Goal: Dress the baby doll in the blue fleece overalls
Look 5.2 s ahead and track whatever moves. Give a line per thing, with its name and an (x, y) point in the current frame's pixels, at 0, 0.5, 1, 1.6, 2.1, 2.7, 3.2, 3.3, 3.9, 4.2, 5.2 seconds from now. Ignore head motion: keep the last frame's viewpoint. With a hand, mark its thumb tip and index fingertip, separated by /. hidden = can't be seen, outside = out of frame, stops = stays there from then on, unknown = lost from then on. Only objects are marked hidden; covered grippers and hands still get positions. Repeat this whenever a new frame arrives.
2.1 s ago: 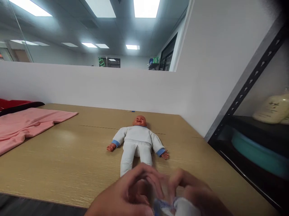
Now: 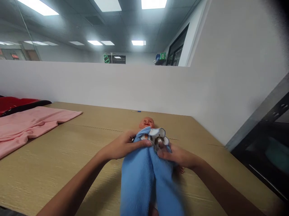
blue fleece overalls: (150, 173) (151, 175) (148, 178) (155, 182) (156, 203) (151, 194) (150, 173) (143, 181) (139, 186) (142, 177) (153, 181)
left hand: (152, 143)/(151, 145) (144, 153)/(150, 147) (139, 164)/(147, 165) (139, 193)/(140, 204) outside/(149, 202) (140, 179)/(139, 167) (140, 161)/(137, 155) (137, 174)/(134, 167) (130, 184)/(130, 180) (128, 176)/(129, 166) (151, 163)/(147, 157)
right hand: (158, 155)/(149, 144) (165, 191)/(144, 155) (164, 210)/(137, 178) (166, 190)/(149, 178) (160, 207)/(156, 186) (152, 180)/(153, 180) (150, 160)/(152, 162) (145, 179)/(147, 177) (145, 191)/(139, 177) (146, 181)/(143, 177) (166, 169)/(168, 164)

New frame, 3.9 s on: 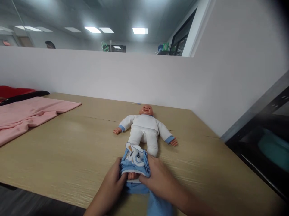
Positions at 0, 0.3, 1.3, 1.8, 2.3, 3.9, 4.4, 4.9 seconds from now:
blue fleece overalls: (137, 169) (140, 162) (150, 164) (156, 158) (154, 160) (159, 170) (159, 185) (156, 174)
left hand: (129, 168)/(129, 164) (127, 161)/(128, 152) (149, 149)/(146, 144) (154, 153)/(155, 153) (150, 159)/(156, 159) (155, 166)/(160, 160) (153, 176)/(156, 162) (154, 175)/(159, 157)
right hand: (143, 174)/(137, 162) (143, 165)/(141, 162) (163, 154)/(165, 151) (170, 154)/(162, 155) (169, 170)/(156, 165) unknown

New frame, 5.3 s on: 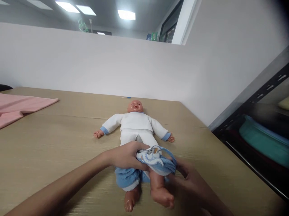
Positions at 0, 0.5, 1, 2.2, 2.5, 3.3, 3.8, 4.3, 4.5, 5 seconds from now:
blue fleece overalls: (147, 167) (142, 160) (140, 154) (139, 146) (139, 146) (140, 147) (144, 146) (143, 148) (142, 147) (141, 145)
left hand: (151, 173)/(152, 164) (130, 164)/(129, 153) (125, 141)/(124, 142) (124, 126)/(123, 130) (131, 124)/(126, 126) (125, 128)/(123, 131) (124, 126)/(124, 128) (124, 125)/(127, 123) (124, 127)/(125, 126) (127, 120)/(125, 124)
right hand: (164, 170)/(159, 158) (159, 149)/(156, 146) (154, 139)/(150, 139) (154, 131)/(150, 130) (148, 129)/(149, 130) (153, 132)/(152, 133) (156, 130)/(154, 127) (158, 131)/(155, 128) (156, 133)/(156, 132) (148, 125)/(150, 126)

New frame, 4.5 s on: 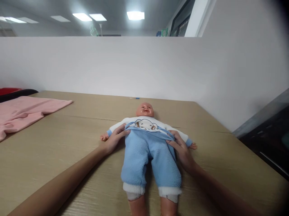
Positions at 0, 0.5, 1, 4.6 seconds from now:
left hand: (131, 130)/(132, 129) (134, 122)/(132, 127) (130, 125)/(131, 131) (138, 143)/(137, 137)
right hand: (167, 139)/(166, 137) (158, 129)/(160, 130) (169, 131)/(163, 133) (169, 141)/(173, 148)

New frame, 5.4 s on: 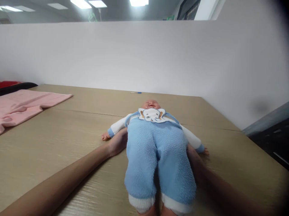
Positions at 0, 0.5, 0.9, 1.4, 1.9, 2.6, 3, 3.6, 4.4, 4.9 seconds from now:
blue fleece overalls: (157, 153) (151, 152) (152, 153) (154, 152) (154, 152) (153, 154) (152, 155) (149, 153) (151, 151) (151, 150)
baby doll: (155, 136) (151, 138) (151, 139) (151, 138) (150, 137) (147, 136) (141, 137) (141, 137) (147, 136) (147, 135)
left hand: (135, 130)/(134, 133) (129, 122)/(132, 121) (130, 120)/(129, 126) (128, 119)/(128, 122) (127, 120)/(129, 121) (120, 124)/(123, 122) (120, 123)/(123, 121) (120, 115)/(122, 120) (134, 116)/(132, 115) unknown
right hand: (173, 138)/(183, 148) (179, 133)/(176, 137) (176, 128)/(174, 129) (164, 108)/(165, 105) unknown

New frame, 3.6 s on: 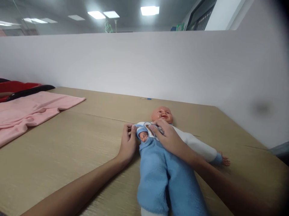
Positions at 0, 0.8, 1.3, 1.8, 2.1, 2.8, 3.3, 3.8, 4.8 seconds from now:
blue fleece overalls: (165, 168) (166, 165) (166, 164) (166, 164) (168, 162) (168, 164) (167, 164) (167, 165) (165, 170)
baby doll: (163, 153) (166, 150) (166, 150) (166, 149) (167, 149) (167, 150) (166, 150) (166, 151) (165, 155)
left hand: (135, 125)/(136, 129) (148, 125)/(145, 124) unknown
right hand: (151, 125)/(151, 130) (154, 123)/(154, 128) (160, 121)/(158, 124) (162, 121)/(158, 123) (161, 121)/(158, 122) (164, 128)/(163, 130) (173, 132)/(177, 135) (195, 147)/(192, 137) (202, 136)/(206, 129)

